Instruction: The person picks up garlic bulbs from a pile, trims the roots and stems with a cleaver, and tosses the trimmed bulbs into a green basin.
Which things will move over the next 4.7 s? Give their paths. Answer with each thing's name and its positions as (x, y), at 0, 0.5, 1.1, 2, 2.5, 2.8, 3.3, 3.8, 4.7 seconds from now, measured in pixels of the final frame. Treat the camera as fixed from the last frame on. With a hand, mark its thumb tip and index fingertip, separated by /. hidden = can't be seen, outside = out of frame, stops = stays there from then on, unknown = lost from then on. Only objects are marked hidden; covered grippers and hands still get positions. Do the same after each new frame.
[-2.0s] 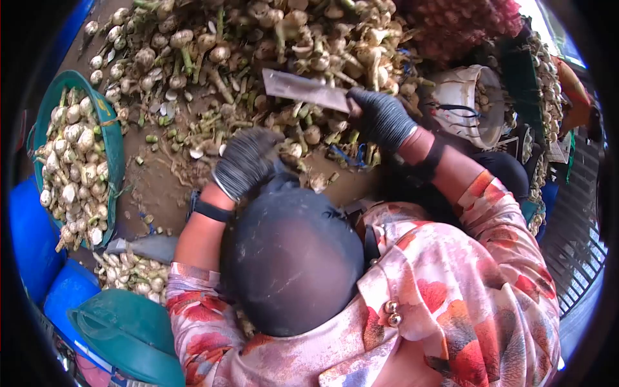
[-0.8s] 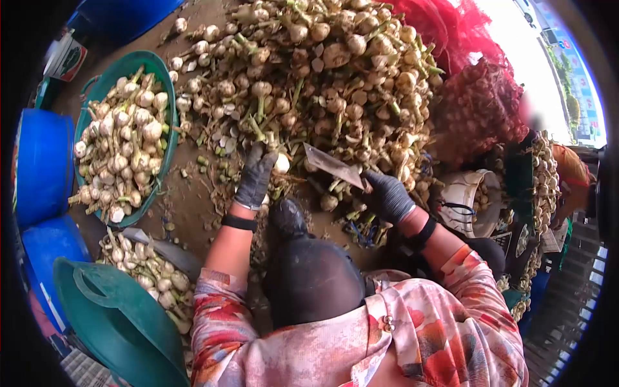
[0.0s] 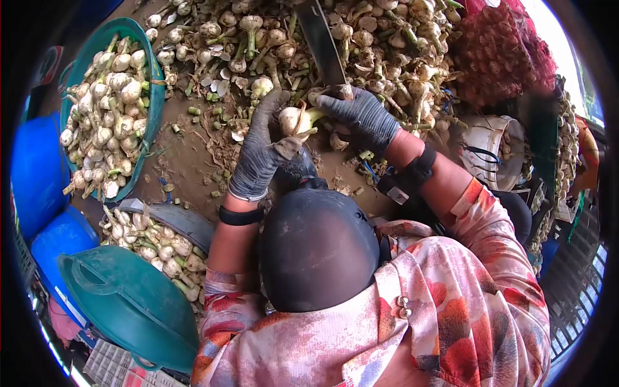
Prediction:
steel cleaver: (322, 46) (300, 122) (338, 95) (325, 103) (333, 94) (319, 101) (299, 143) (312, 104) (325, 56)
garlic bulb with stem: (294, 121) (288, 107) (296, 153) (259, 147) hidden hidden hidden hidden hidden
garlic bulb with stem: (262, 88) (262, 88) (262, 88) (262, 88) (262, 84) (264, 88) (306, 112) (295, 127) (326, 123)
left hand: (305, 134)/(286, 95) (303, 138)/(288, 107) (321, 172)/(299, 131) (283, 158)/(249, 123) (278, 101)/(274, 79) (271, 98)/(258, 79) (324, 140)/(311, 104) (324, 135)/(300, 100) (337, 129)/(317, 78)
right hand: (314, 101)/(320, 107) (343, 137)/(342, 123) (373, 117)/(373, 106) (362, 120)/(364, 109) (366, 128)/(367, 107) (354, 130)/(354, 114) (353, 144)/(349, 131) (365, 121)/(362, 99) (329, 119)/(329, 113)

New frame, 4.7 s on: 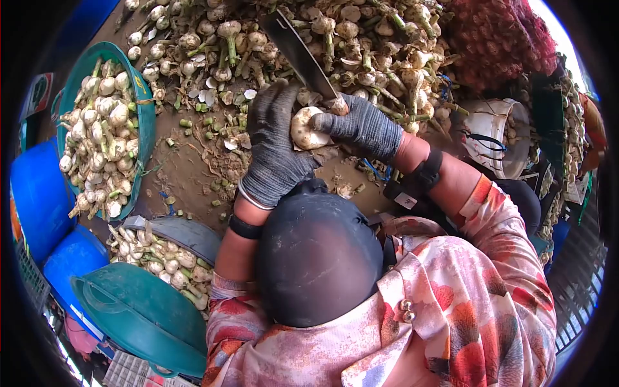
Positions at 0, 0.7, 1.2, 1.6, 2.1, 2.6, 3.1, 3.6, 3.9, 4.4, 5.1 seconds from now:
steel cleaver: (300, 56) (339, 84) (329, 87) (294, 108) (292, 60) (302, 78) (284, 153) (292, 114) (277, 157) (313, 92) (290, 119)
garlic bulb with stem: (309, 128) (183, 156) hidden hidden hidden hidden hidden hidden hidden hidden hidden
garlic bulb with stem: hidden hidden hidden (249, 99) (301, 125) (270, 110) (285, 120) (264, 134) (274, 123) (251, 127) (263, 134)
left hand: (322, 134)/(291, 84) (161, 145)/(180, 129) (231, 69)/(213, 63) (261, 107)/(253, 95) (322, 139)/(308, 103) (292, 125)/(277, 96) (305, 155)/(278, 118) (289, 130)/(264, 107) (302, 150)/(261, 115) (283, 131)/(247, 107) (238, 122)/(262, 126)
right hand: (311, 125)/(313, 117) (368, 117)/(372, 100) (354, 116)/(359, 103) (337, 134)/(333, 109) (317, 115)/(325, 106) (332, 118)/(334, 98) (346, 146)/(338, 130) (352, 138)/(346, 116) (337, 153)/(331, 138) (357, 120)/(353, 99) (330, 133)/(330, 114)

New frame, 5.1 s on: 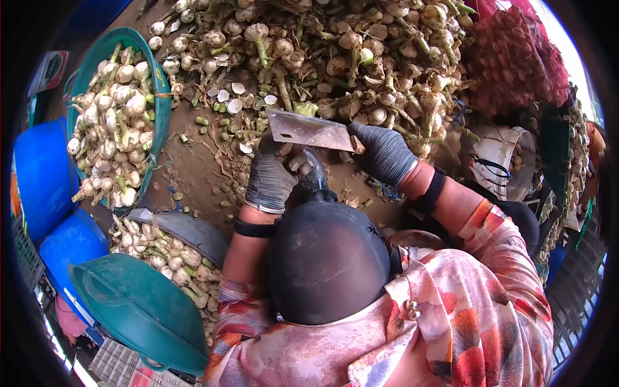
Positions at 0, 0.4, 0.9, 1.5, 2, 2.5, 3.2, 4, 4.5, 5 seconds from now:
steel cleaver: (312, 132) (362, 80) (351, 77) (303, 143) (332, 105) (308, 150) (327, 117) (372, 94) (356, 94) (343, 99)
garlic bulb with green stem: (256, 33) (256, 33) (261, 44) (307, 112) (300, 121) (306, 117) (258, 109) hidden hidden hidden
garlic bulb with stem: hidden hidden hidden hidden hidden hidden hidden (271, 47) (302, 67) (310, 104)
left hand: (264, 130)/(286, 137) (116, 92)/(157, 63) (280, 45)/(258, 34) (320, 143)/(303, 112) (327, 133)/(297, 92) (326, 138)/(299, 104) (269, 116)/(275, 96) (280, 44)/(262, 44) (310, 75)/(291, 54) (309, 98)/(308, 85)
right hand: (350, 149)/(351, 131) (378, 117)/(385, 110) (376, 112)/(382, 97) (360, 151)/(354, 133) (374, 141)/(373, 118) (364, 153)/(358, 137) (344, 160)/(348, 142) (376, 132)/(379, 125) (373, 134)/(377, 129) (374, 136)/(375, 116)

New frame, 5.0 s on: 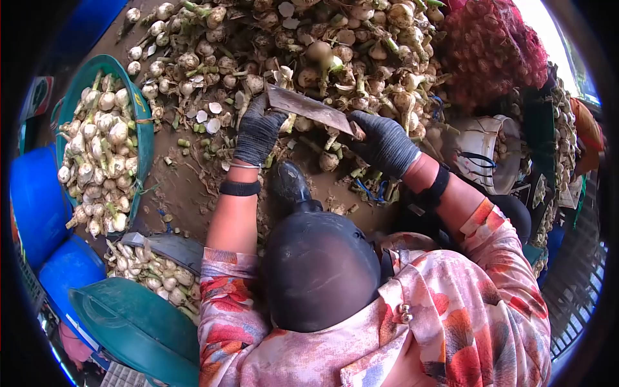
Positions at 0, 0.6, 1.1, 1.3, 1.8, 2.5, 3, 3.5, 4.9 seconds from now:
steel cleaver: (311, 110) (327, 53) (282, 156) (283, 167) (336, 102) (317, 110) (287, 169) (320, 94) (327, 103)
garlic bulb with stem: (282, 118) (285, 132) (282, 126) (286, 132) (121, 181) hidden hidden hidden hidden
garlic bulb with stem: (253, 84) (253, 84) (253, 84) (253, 84) (253, 84) (260, 93) (299, 133) (273, 176) hidden
left hand: (281, 112)/(280, 99) (293, 140)/(272, 108) (291, 161)/(282, 138) (296, 172)/(284, 144) (108, 214)/(122, 161) (270, 103)/(253, 84) (303, 167)/(294, 139) (300, 182)/(261, 144) (271, 105)/(256, 90)
right hand: (345, 143)/(346, 124) (313, 121)/(319, 111) (339, 160)/(332, 139) (341, 163)/(331, 145) (373, 133)/(375, 120) (356, 138)/(354, 120) (346, 166)/(334, 147) (353, 120)/(356, 108) (350, 142)/(354, 127)

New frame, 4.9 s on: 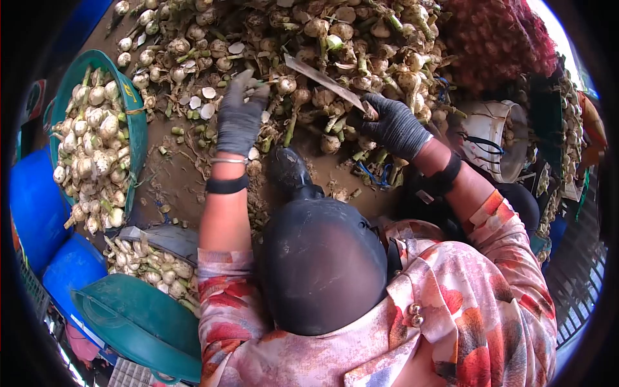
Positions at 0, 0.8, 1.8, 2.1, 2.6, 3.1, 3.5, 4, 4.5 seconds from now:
steel cleaver: (326, 82) (290, 135) (336, 84) (340, 92) (326, 96) (294, 138) (285, 155) (299, 143) (304, 111)
garlic bulb with stem: (286, 84) (290, 108) (91, 176) hidden hidden hidden hidden hidden hidden
garlic bulb with long stem: (302, 96) (302, 96) (302, 96) (302, 96) (301, 94) (294, 116) (288, 127) (284, 129) (240, 122)
left hand: (266, 86)/(250, 71) (303, 137)/(295, 115) (75, 194)/(80, 144) (300, 101)/(283, 86) (307, 103)/(291, 84) (303, 145)/(297, 116) (306, 148)/(285, 118) (296, 153)/(284, 127) (247, 125)/(247, 106)
right hand: (353, 124)/(357, 108) (346, 141)/(341, 126) (344, 129)/(348, 121) (358, 137)/(363, 125) (352, 132)/(355, 116) (346, 151)/(344, 138) (341, 154)/(334, 141) (349, 132)/(345, 120) (332, 153)/(330, 136)

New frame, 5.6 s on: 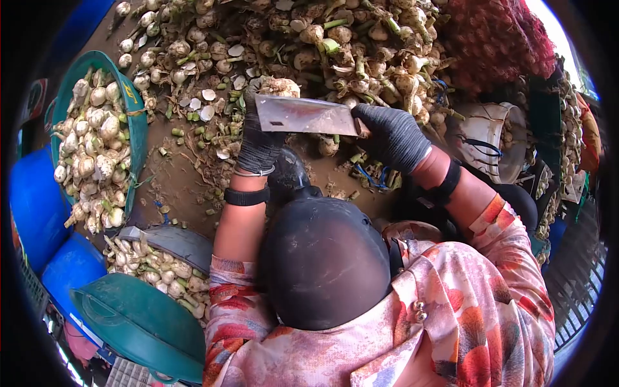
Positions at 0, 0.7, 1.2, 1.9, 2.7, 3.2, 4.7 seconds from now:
steel cleaver: (308, 116) (282, 155) (317, 80) (339, 95) (318, 120) (320, 61) (367, 80)
garlic bulb with stem: (279, 90) (281, 123) (228, 133) (83, 163) hidden hidden hidden
garlic bulb with stem: hidden hidden (302, 118) (302, 118) (289, 134) (278, 131) hidden
left hand: (287, 114)/(283, 96) (299, 163)/(284, 138) (261, 137)/(218, 109) (73, 204)/(78, 124) (294, 132)/(290, 121) (291, 149)/(266, 111) (94, 129)/(131, 87)
right hand: (353, 139)/(353, 117) (336, 147)/(325, 128) (348, 115)/(349, 96) (349, 142)/(350, 132) (354, 148)/(353, 129) (310, 106)/(313, 115) (388, 120)/(394, 105)

